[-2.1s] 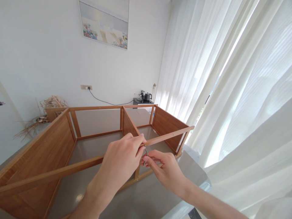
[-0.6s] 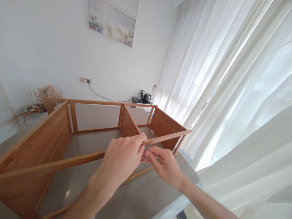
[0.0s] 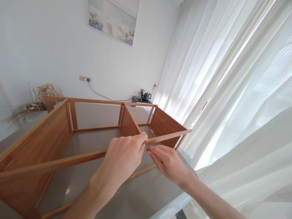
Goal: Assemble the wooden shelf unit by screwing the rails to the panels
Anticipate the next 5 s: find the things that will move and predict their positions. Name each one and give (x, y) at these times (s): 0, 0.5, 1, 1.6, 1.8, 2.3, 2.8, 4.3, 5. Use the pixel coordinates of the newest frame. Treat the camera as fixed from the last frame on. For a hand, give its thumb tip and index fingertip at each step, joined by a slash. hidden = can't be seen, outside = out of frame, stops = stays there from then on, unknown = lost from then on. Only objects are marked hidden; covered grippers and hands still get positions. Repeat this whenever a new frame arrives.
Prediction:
right hand: (151, 152)/(153, 160) (153, 151)/(156, 158) (145, 151)/(141, 160) (150, 152)/(153, 162) (153, 150)/(156, 160) (160, 149)/(156, 155) (159, 148)/(157, 154) (153, 150)/(155, 160) (150, 151)/(154, 159)

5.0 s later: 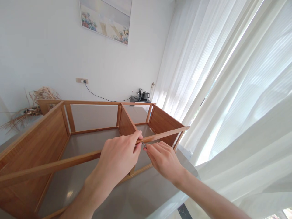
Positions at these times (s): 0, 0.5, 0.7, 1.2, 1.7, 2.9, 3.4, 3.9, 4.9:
small metal hex key: (145, 145) (145, 144) (146, 144) (145, 144) (145, 143) (144, 153) (145, 145) stops
right hand: (147, 149)/(151, 157) (154, 146)/(154, 155) (155, 146)/(153, 151) (162, 149)/(154, 154) (155, 147)/(155, 156) (146, 157)/(151, 167) (147, 151)/(152, 161) (150, 148)/(154, 157) (148, 150)/(153, 159)

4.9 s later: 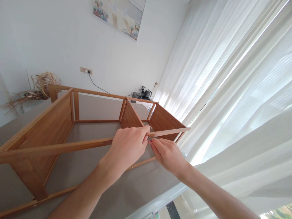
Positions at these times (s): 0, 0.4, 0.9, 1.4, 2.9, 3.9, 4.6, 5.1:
right hand: (152, 143)/(156, 153) (151, 143)/(155, 151) (151, 147)/(154, 156) (151, 143)/(155, 153) (154, 141)/(157, 151) (161, 139)/(158, 144) (148, 143)/(150, 153) (152, 143)/(156, 152)

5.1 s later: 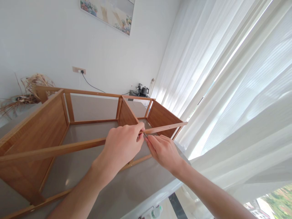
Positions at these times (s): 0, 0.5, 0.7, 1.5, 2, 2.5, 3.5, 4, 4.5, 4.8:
right hand: (148, 140)/(153, 149) (158, 137)/(154, 141) (156, 136)/(154, 140) (157, 135)/(155, 143) (157, 137)/(156, 146) (151, 138)/(154, 146) (150, 138)/(154, 148) (154, 137)/(155, 141) (146, 139)/(151, 147) (148, 140)/(152, 150)

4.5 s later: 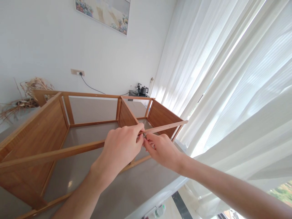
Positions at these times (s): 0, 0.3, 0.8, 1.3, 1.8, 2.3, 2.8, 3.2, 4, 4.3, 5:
right hand: (146, 140)/(151, 148) (147, 141)/(152, 151) (148, 138)/(152, 148) (153, 137)/(152, 142) (156, 136)/(154, 141) (155, 136)/(153, 144) (146, 139)/(151, 148) (146, 143)/(151, 153) (152, 137)/(155, 147) (153, 136)/(154, 143) (154, 135)/(155, 142)

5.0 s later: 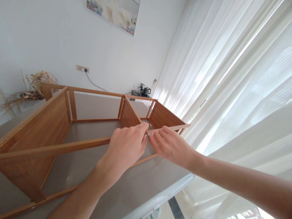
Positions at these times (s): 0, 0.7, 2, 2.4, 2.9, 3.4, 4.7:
left hand: (142, 134)/(141, 137) (142, 134)/(142, 137) (141, 134)/(144, 129) (142, 134)/(143, 134) (141, 134)/(143, 135) (142, 135)/(144, 133) (141, 134)/(144, 131)
right hand: (158, 136)/(158, 143) (158, 138)/(156, 142) (155, 138)/(158, 147) (158, 138)/(157, 145) (148, 141)/(150, 150) (151, 140)/(155, 150) (150, 143)/(155, 153)

